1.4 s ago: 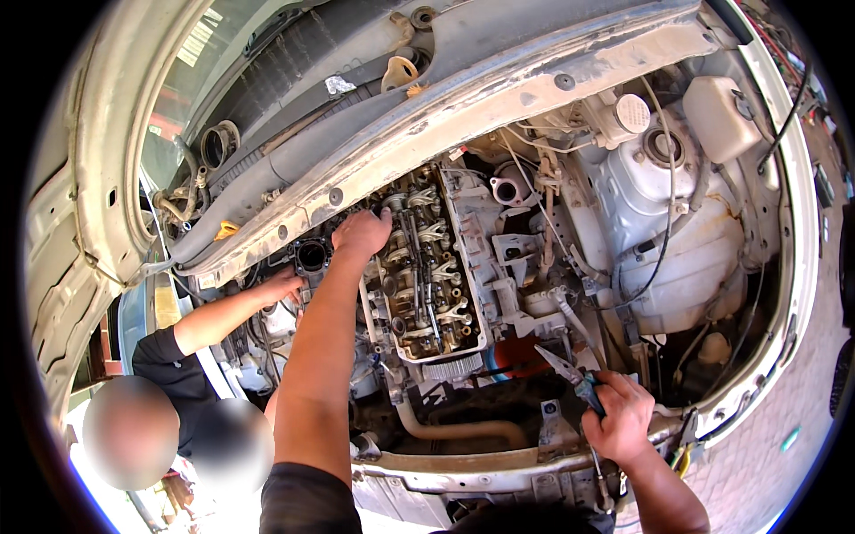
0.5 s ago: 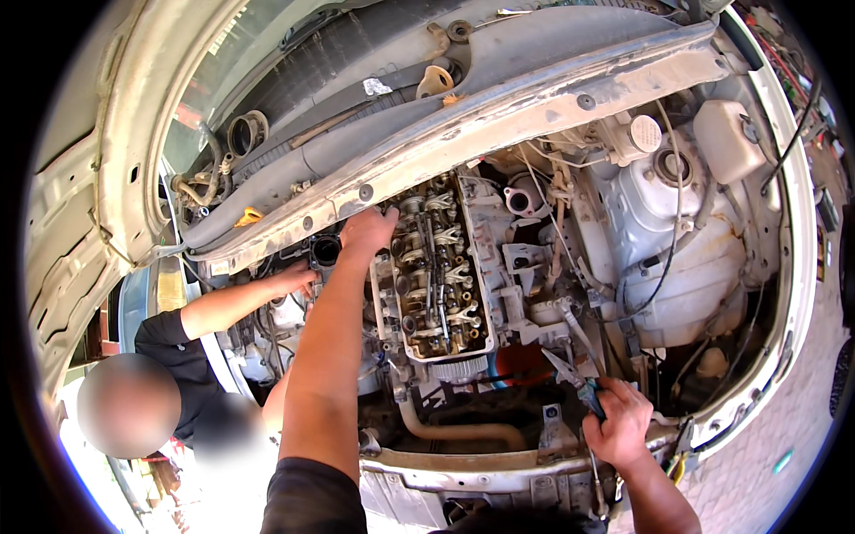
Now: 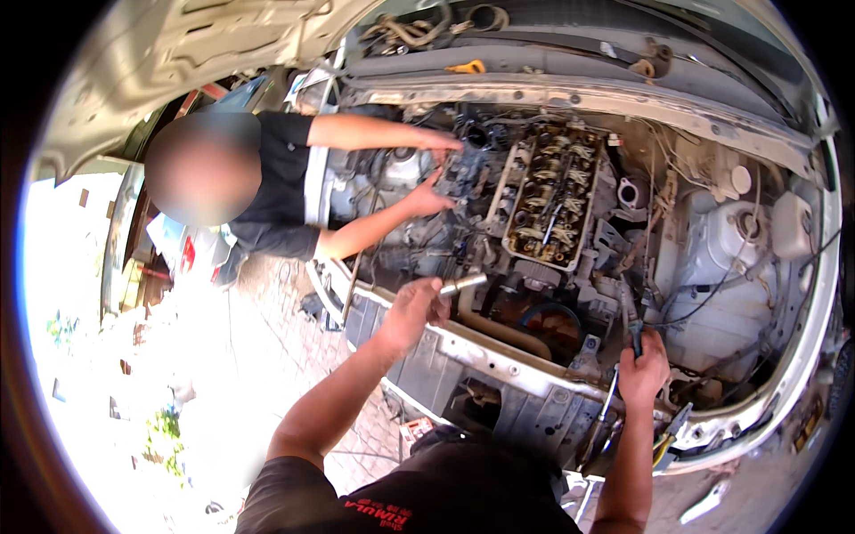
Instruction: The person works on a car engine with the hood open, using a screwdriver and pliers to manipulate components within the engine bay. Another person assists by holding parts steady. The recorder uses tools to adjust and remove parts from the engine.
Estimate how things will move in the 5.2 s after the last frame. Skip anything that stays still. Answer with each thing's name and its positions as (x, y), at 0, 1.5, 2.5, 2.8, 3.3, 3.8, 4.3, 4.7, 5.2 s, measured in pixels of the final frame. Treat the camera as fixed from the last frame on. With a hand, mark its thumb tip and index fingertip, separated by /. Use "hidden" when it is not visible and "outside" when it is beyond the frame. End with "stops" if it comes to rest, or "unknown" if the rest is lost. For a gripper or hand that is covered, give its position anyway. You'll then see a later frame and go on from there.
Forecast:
teal-handled long-nose pliers: (635, 327) (403, 358) (511, 212) (576, 159) (588, 161) (597, 163) (570, 151) (581, 155) (585, 153)
long silver socket bit: (461, 284) (422, 355) (524, 248) (517, 298) (519, 303) (513, 290) (509, 283) (527, 310) (531, 313)
left hand: (433, 277)/(442, 301) (414, 341)/(437, 353) (511, 222)/(543, 235) (514, 292)/(545, 300) (522, 299)/(543, 302) (472, 233)/(468, 199) (502, 285)/(522, 248) (528, 325)/(558, 291) (532, 329)/(561, 291)
right hand: (633, 347)/(637, 338) (396, 398)/(397, 376) (540, 195)/(559, 178) (579, 158)/(583, 143) (591, 165)/(588, 153) (597, 162)/(593, 156) (577, 141)/(574, 134) (583, 158)/(580, 151) (592, 154)/(586, 150)

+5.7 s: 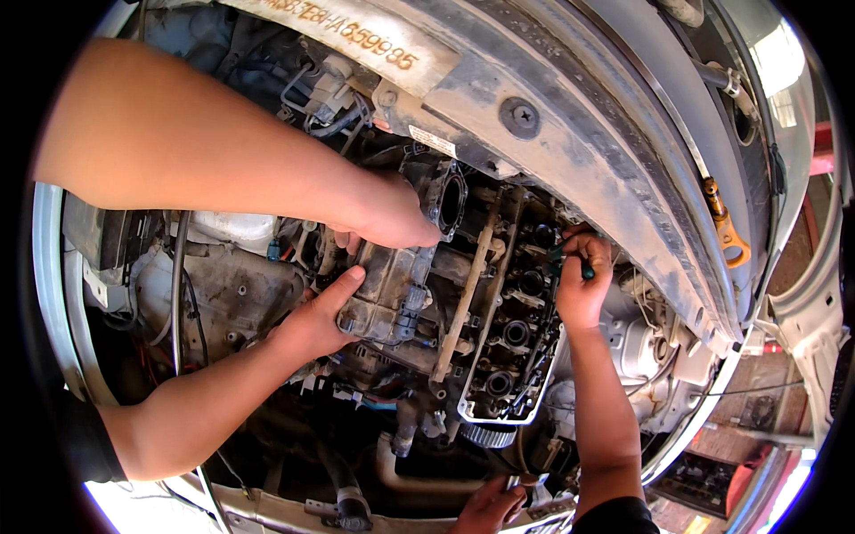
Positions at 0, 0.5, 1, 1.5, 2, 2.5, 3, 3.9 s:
teal-handled long-nose pliers: (561, 254) (567, 255) (562, 254) (567, 258) (564, 256) (591, 261) (604, 317) outside
long silver socket bit: (513, 483) (514, 482) (518, 484) (515, 485) (515, 485) (513, 485) (510, 486) (520, 511)
left hand: (532, 513)/(538, 455) (534, 514)/(541, 455) (535, 514)/(544, 454) (531, 508)/(540, 448) (517, 499)/(527, 436) (369, 332)/(360, 268) (401, 367)/(389, 309) (525, 486)/(546, 488)
right hand: (574, 259)/(567, 253) (580, 271)/(576, 248) (571, 271)/(569, 249) (580, 273)/(579, 242) (579, 270)/(575, 246) (614, 280)/(608, 264) (613, 354)/(609, 359) outside

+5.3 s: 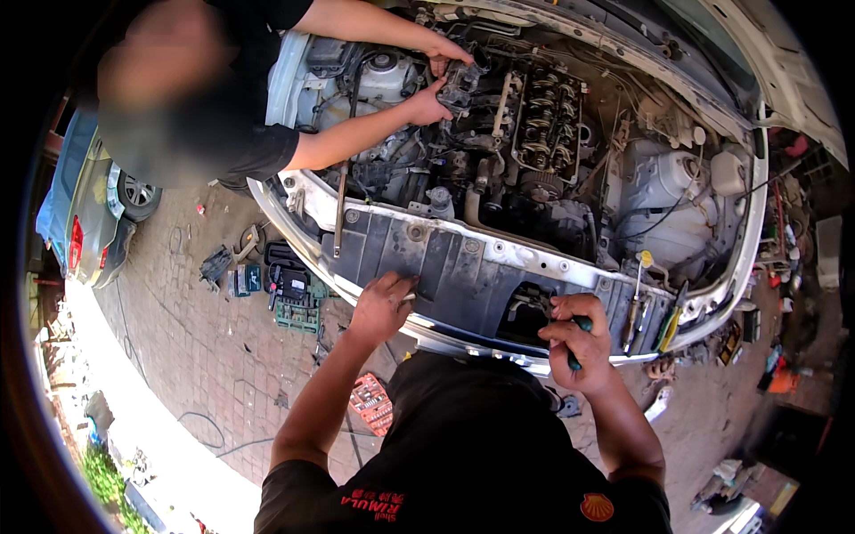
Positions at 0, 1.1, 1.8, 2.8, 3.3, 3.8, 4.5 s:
teal-handled long-nose pliers: (561, 322) (602, 298) (615, 279) hidden hidden hidden hidden
long silver socket bit: hidden (439, 274) (533, 216) (558, 102) (575, 109) (594, 118) (560, 136)
left hand: (406, 303)/(415, 280) (468, 278)/(466, 277) (477, 258)/(477, 254) (462, 266)/(466, 246) (466, 266)/(468, 249) (464, 265)/(468, 248) (468, 256)/(471, 242)
right hand: (557, 340)/(545, 333) (560, 332)/(560, 312) (531, 236)/(534, 241) (552, 108)/(572, 117) (550, 107)/(567, 110) (592, 99)/(587, 106) (552, 140)/(568, 146)

